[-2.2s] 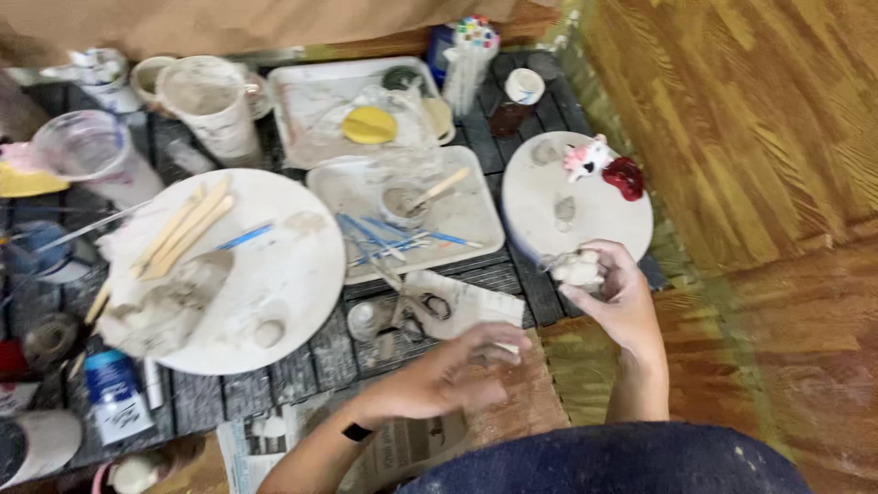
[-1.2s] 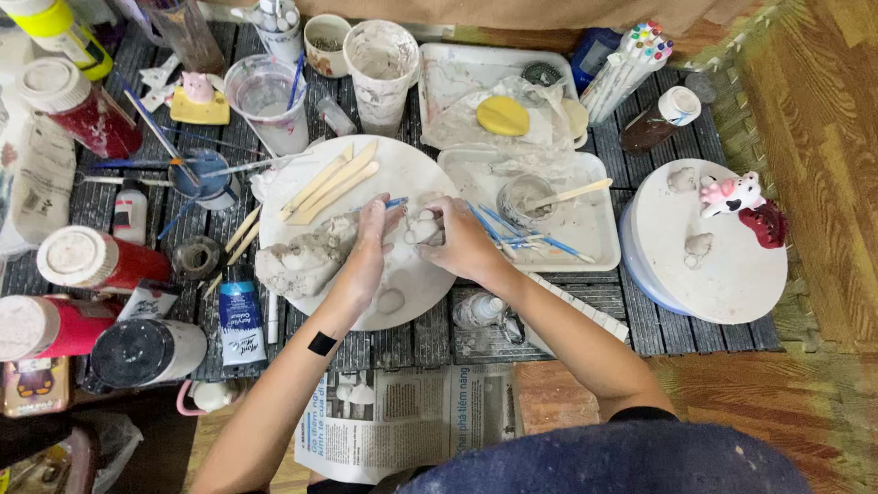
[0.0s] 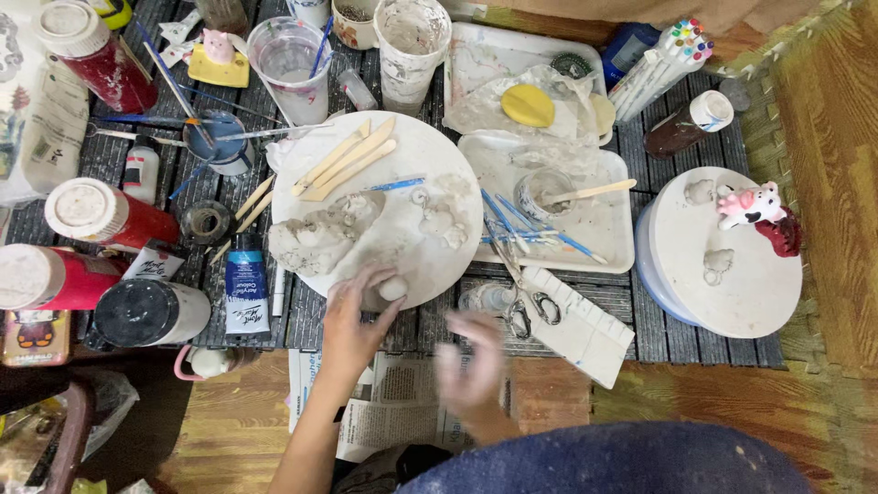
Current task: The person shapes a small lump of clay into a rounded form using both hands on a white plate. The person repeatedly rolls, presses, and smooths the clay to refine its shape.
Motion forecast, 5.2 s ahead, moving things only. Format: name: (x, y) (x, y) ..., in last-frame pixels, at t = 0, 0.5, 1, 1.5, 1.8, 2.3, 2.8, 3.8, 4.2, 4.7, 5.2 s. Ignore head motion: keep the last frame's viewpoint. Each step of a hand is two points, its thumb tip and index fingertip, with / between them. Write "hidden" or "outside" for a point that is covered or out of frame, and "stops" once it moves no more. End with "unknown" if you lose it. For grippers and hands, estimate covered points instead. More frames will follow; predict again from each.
small gray clay ball: (392, 288) (384, 272) (365, 270) (359, 268) (363, 267) (362, 268) (361, 270) (368, 273) (372, 276) (377, 276) (378, 282)
left hand: (400, 300)/(377, 260) (393, 295)/(376, 255) (378, 286)/(342, 246) (370, 280)/(344, 246) (369, 278)/(349, 253) (366, 279)/(348, 258) (373, 284)/(346, 259) (374, 289)/(353, 263) (381, 291)/(361, 260) (386, 289)/(370, 255) (389, 298)/(381, 266)
right hand: (450, 337)/(460, 318) (395, 270)/(385, 251) (382, 253)/(355, 251) (375, 271)/(352, 246) (368, 269)/(355, 244) (358, 275)/(349, 244) (378, 266)/(354, 243) (386, 273)/(359, 248) (393, 267)/(363, 253) (391, 269)/(363, 259) (387, 275)/(367, 267)

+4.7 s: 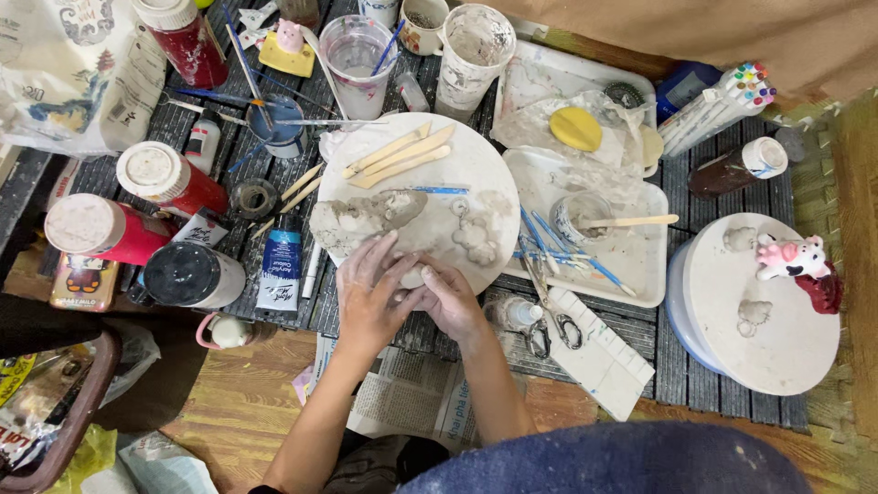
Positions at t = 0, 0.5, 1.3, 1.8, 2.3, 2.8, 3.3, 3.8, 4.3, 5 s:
small gray clay ball: (413, 276) (413, 282) (414, 279) (414, 274) (416, 275) (423, 292) (429, 291) (437, 276) (423, 290) (420, 298)
left hand: (422, 290)/(414, 255) (423, 299)/(422, 267) (419, 293)/(395, 249) (421, 292)/(383, 247) (427, 298)/(370, 249) (428, 315)/(418, 275) (427, 310)/(422, 271) (451, 261)/(473, 223) (410, 284)/(416, 263) (420, 324)/(415, 287)
right hand: (429, 271)/(402, 257) (423, 277)/(404, 266) (437, 270)/(405, 254) (437, 266)/(405, 257) (441, 265)/(411, 249) (434, 302)/(438, 273) (440, 307)/(450, 271) (462, 309)/(483, 281) (448, 305)/(463, 273) (423, 312)/(427, 281)

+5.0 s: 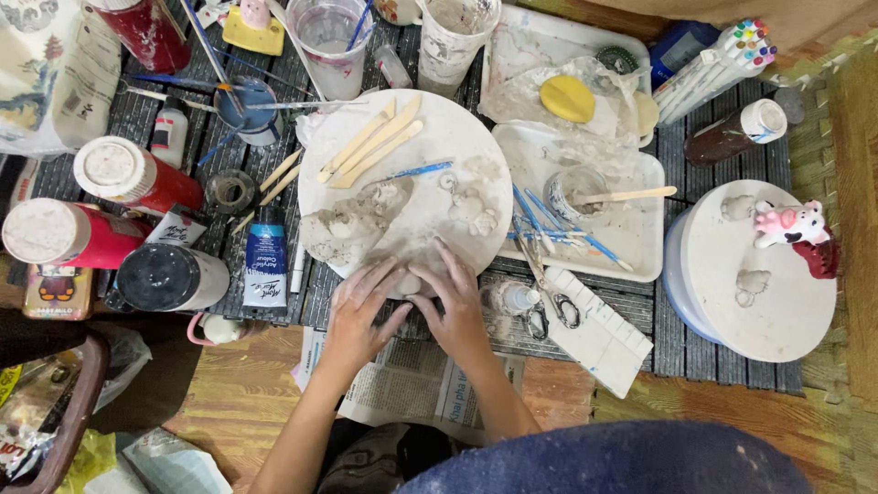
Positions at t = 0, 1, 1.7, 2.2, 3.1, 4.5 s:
small gray clay ball: (407, 283) (405, 281) (400, 281) (406, 281) (416, 275) (441, 246)
left hand: (410, 309)/(401, 273) (408, 311)/(393, 264) (409, 301)/(363, 249) (410, 297)/(366, 262) (426, 287)/(403, 250) (447, 265)/(430, 214)
right hand: (412, 296)/(414, 265) (408, 298)/(425, 256) (411, 304)/(422, 273) (411, 300)/(420, 265) (425, 302)/(443, 265) (395, 336)/(402, 322)

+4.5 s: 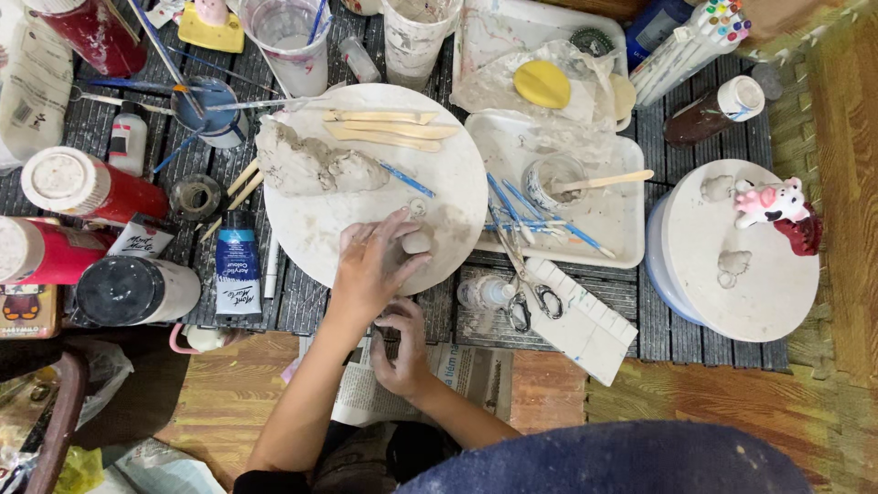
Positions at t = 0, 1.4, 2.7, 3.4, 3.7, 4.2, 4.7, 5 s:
small gray clay ball: (416, 242) (376, 264) hidden (385, 263) stops
left hand: (424, 260)/(401, 210) (380, 287)/(340, 237) (407, 228)/(433, 183) (393, 282)/(346, 226) (389, 281)/(345, 229) (402, 277)/(337, 223) (401, 277)/(375, 233) (399, 290)/(350, 234)
right hand: (377, 335)/(382, 320) (390, 284)/(390, 248) (406, 285)/(420, 289) (410, 278)/(398, 248) (410, 278)/(394, 249) (416, 276)/(417, 236) stops

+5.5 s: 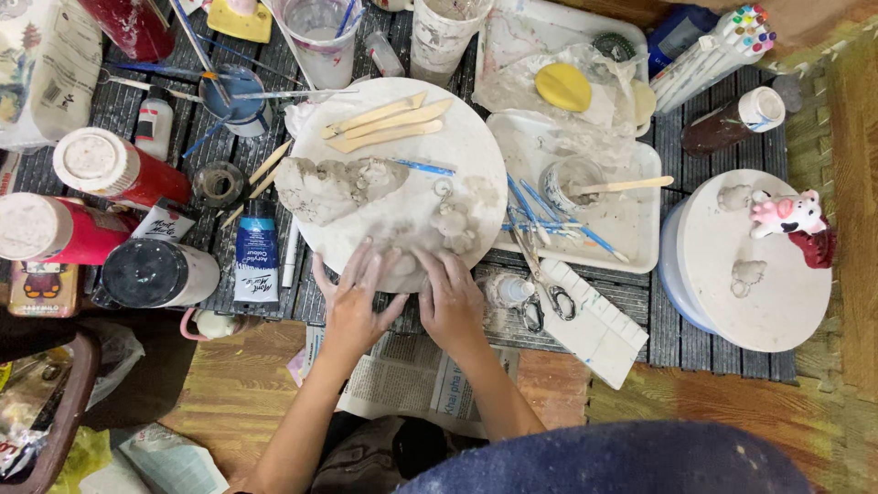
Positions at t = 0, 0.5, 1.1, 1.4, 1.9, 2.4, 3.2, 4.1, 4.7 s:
small gray clay ball: (403, 263) (400, 265) (399, 266) (398, 265) (432, 232) (449, 227) (404, 260) (397, 258) hidden
left hand: (404, 297)/(383, 250) (402, 288)/(379, 249) (406, 285)/(373, 247) (403, 279)/(364, 226) (438, 249)/(416, 198) (451, 247)/(437, 183) (405, 290)/(369, 225) (395, 274)/(386, 229) (435, 209)/(452, 167)
right hand: (426, 282)/(418, 245) (421, 284)/(415, 252) (419, 284)/(420, 254) (418, 285)/(420, 255) (417, 285)/(423, 279) (409, 291)/(419, 282) (429, 283)/(431, 250) (421, 280)/(432, 240) (419, 287)/(432, 265)

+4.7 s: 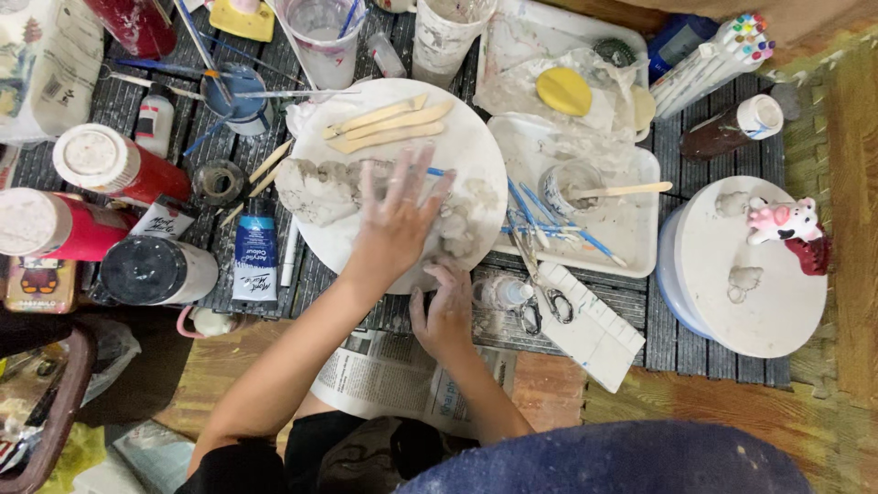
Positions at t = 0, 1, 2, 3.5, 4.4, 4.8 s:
left hand: (432, 211)/(450, 169) (385, 289)/(338, 254) (395, 277)/(337, 233) (397, 297)/(381, 249) (400, 312)/(369, 273) (401, 285)/(365, 245)
right hand: (416, 288)/(428, 266) (398, 285)/(397, 237) (400, 278)/(402, 232) (418, 278)/(414, 244) (422, 282)/(416, 244) (416, 281)/(422, 237)

